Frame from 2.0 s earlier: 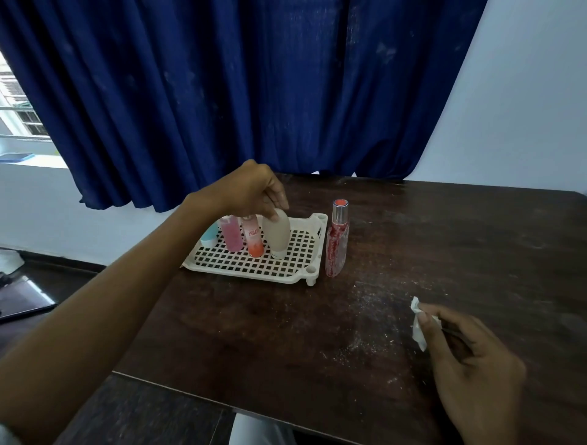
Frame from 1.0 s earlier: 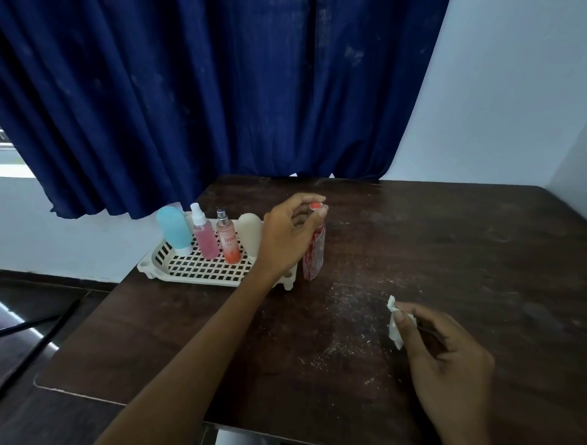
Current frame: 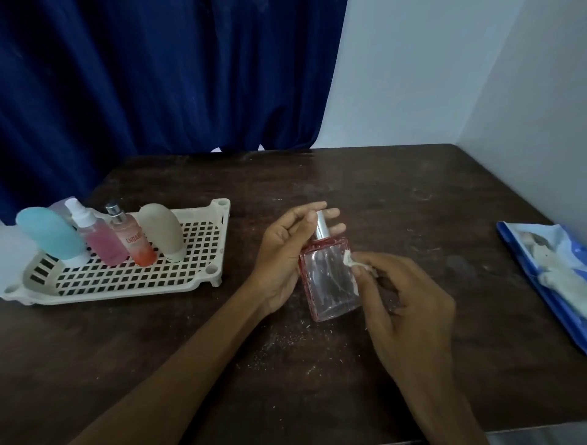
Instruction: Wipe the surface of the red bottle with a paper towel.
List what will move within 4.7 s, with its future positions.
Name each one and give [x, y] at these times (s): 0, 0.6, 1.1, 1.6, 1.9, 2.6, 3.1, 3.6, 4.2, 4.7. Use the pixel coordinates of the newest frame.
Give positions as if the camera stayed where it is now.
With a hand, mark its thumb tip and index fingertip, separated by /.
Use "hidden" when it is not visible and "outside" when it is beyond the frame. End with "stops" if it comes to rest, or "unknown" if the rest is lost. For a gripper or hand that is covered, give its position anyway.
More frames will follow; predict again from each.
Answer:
small crumpled paper towel: [354, 268] [316, 250] [315, 255] [323, 261] [310, 265] [339, 254] [349, 252] [354, 245] [346, 254] [339, 262]
left hand: [314, 214]/[325, 205] [317, 213]/[338, 219] [323, 221]/[341, 218] [321, 219]/[338, 217] [322, 219]/[340, 216] [325, 222]/[343, 219] [321, 221]/[339, 219] stops
right hand: [361, 271]/[357, 255] [330, 263]/[324, 250] [331, 266]/[321, 259] [338, 271]/[332, 260] [321, 278]/[316, 270] [353, 266]/[349, 252] [361, 267]/[359, 250] [366, 259]/[361, 244] [336, 260]/[334, 243] [351, 274]/[346, 258]

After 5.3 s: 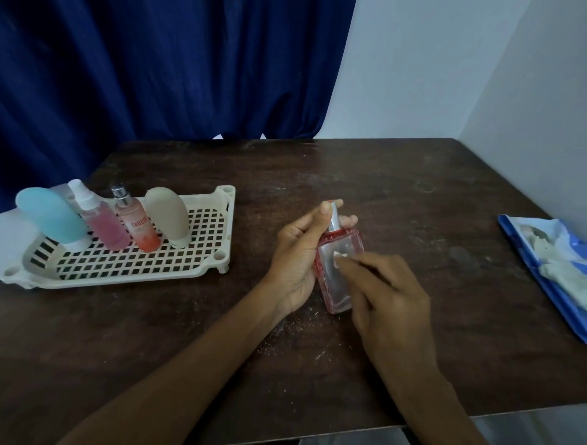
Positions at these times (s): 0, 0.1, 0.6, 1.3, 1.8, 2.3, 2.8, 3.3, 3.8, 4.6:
red glass perfume bottle: [336, 266] [334, 254] [343, 266] [339, 267] [341, 262] [344, 261] [348, 261] [341, 259] [342, 258] [337, 262]
small crumpled paper towel: [338, 258] [326, 254] [364, 261] [349, 238] [335, 282] [324, 289] [327, 291] [373, 263] [371, 270] [366, 292]
left hand: [330, 207]/[344, 207] [329, 207]/[343, 207] [333, 208]/[346, 209] [330, 206]/[353, 212] [326, 205]/[344, 214] [332, 207]/[342, 206] [339, 209]/[348, 205] [335, 201]/[351, 200] [340, 206]/[358, 205] [288, 217]/[315, 206]
right hand: [350, 273]/[345, 259] [338, 271]/[333, 257] [374, 277]/[371, 260] [362, 252]/[358, 237] [342, 303]/[336, 283] [332, 298]/[323, 297] [332, 305]/[325, 299] [383, 253]/[381, 238] [383, 248]/[374, 235] [375, 276]/[370, 263]

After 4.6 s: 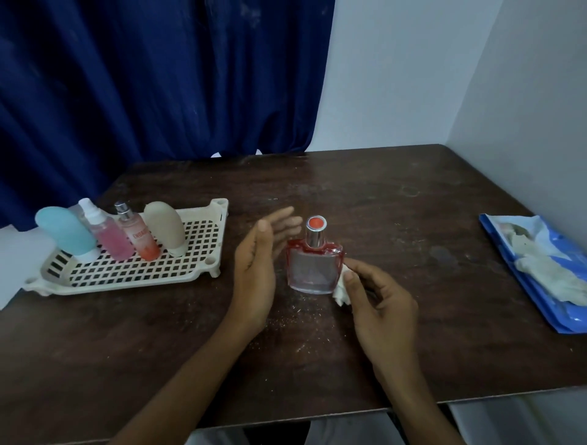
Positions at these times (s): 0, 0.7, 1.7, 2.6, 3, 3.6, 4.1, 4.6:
red glass perfume bottle: [315, 261] [312, 239] [303, 256] [305, 253] [299, 259] [296, 260] [302, 258] [302, 259]
small crumpled paper towel: [341, 288] [330, 292] [292, 238] [290, 284] [290, 236] [290, 241] [316, 257] [322, 248]
left hand: [265, 222]/[292, 211] [325, 238]/[325, 222] [276, 209]/[329, 226] [275, 209]/[329, 226] [272, 211]/[328, 228] [272, 208]/[333, 228] [281, 209]/[328, 228] [282, 211]/[325, 230]
right hand: [350, 273]/[345, 262] [336, 278]/[330, 263] [307, 248]/[297, 230] [308, 287]/[297, 276] [302, 245]/[297, 229] [302, 253]/[296, 234] [324, 268]/[318, 251] [332, 255]/[322, 254]

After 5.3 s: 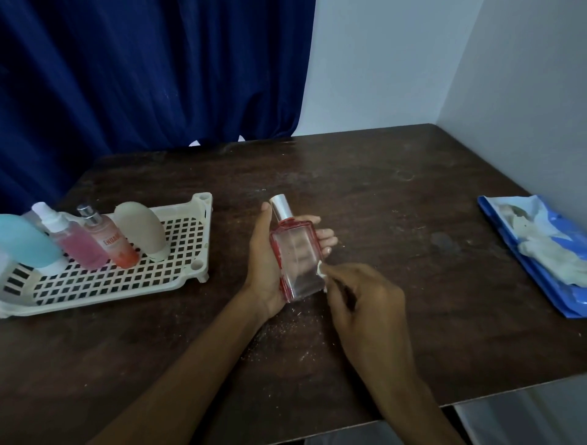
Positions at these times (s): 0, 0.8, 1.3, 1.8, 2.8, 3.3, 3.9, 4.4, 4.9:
red glass perfume bottle: [296, 254] [288, 250] [286, 250] [285, 249] [296, 251] [291, 247] [293, 264] [292, 262] [291, 256]
small crumpled paper towel: [321, 272] [284, 282] [325, 274] [309, 274] [325, 262] [324, 273] [333, 272] stops
left hand: [268, 203]/[319, 224] [258, 207]/[308, 219] [253, 211]/[302, 217] [251, 209]/[302, 216] [262, 200]/[316, 215] [268, 195]/[312, 214] [291, 218]/[310, 238] [301, 280]/[280, 276] [298, 274]/[276, 268]
right hand: [331, 284]/[319, 265] [294, 297]/[285, 279] [338, 265]/[333, 250] [318, 276]/[314, 257] [331, 252]/[323, 236] [326, 262]/[321, 248] [340, 260]/[335, 248] stops

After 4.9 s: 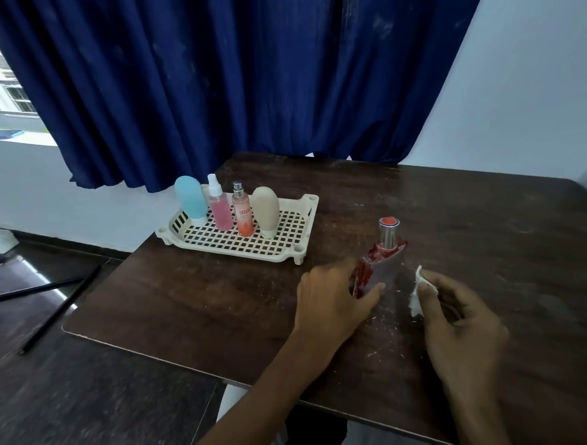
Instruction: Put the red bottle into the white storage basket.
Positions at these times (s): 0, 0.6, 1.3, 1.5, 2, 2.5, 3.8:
red glass perfume bottle: [381, 264] [327, 208] [293, 203] [291, 205] [292, 207] stops
small crumpled paper towel: [417, 293] [415, 293] [414, 293] [414, 292] [414, 292] [425, 285] outside
left hand: [384, 280]/[364, 270] [333, 228]/[313, 217] [299, 217]/[285, 222] [299, 220]/[284, 225] [303, 225]/[280, 219] [411, 269]/[407, 253] outside
right hand: [425, 284]/[424, 270] [424, 284]/[423, 270] [421, 283]/[423, 271] [421, 284]/[422, 272] [421, 284]/[422, 269] [434, 281]/[435, 266] outside

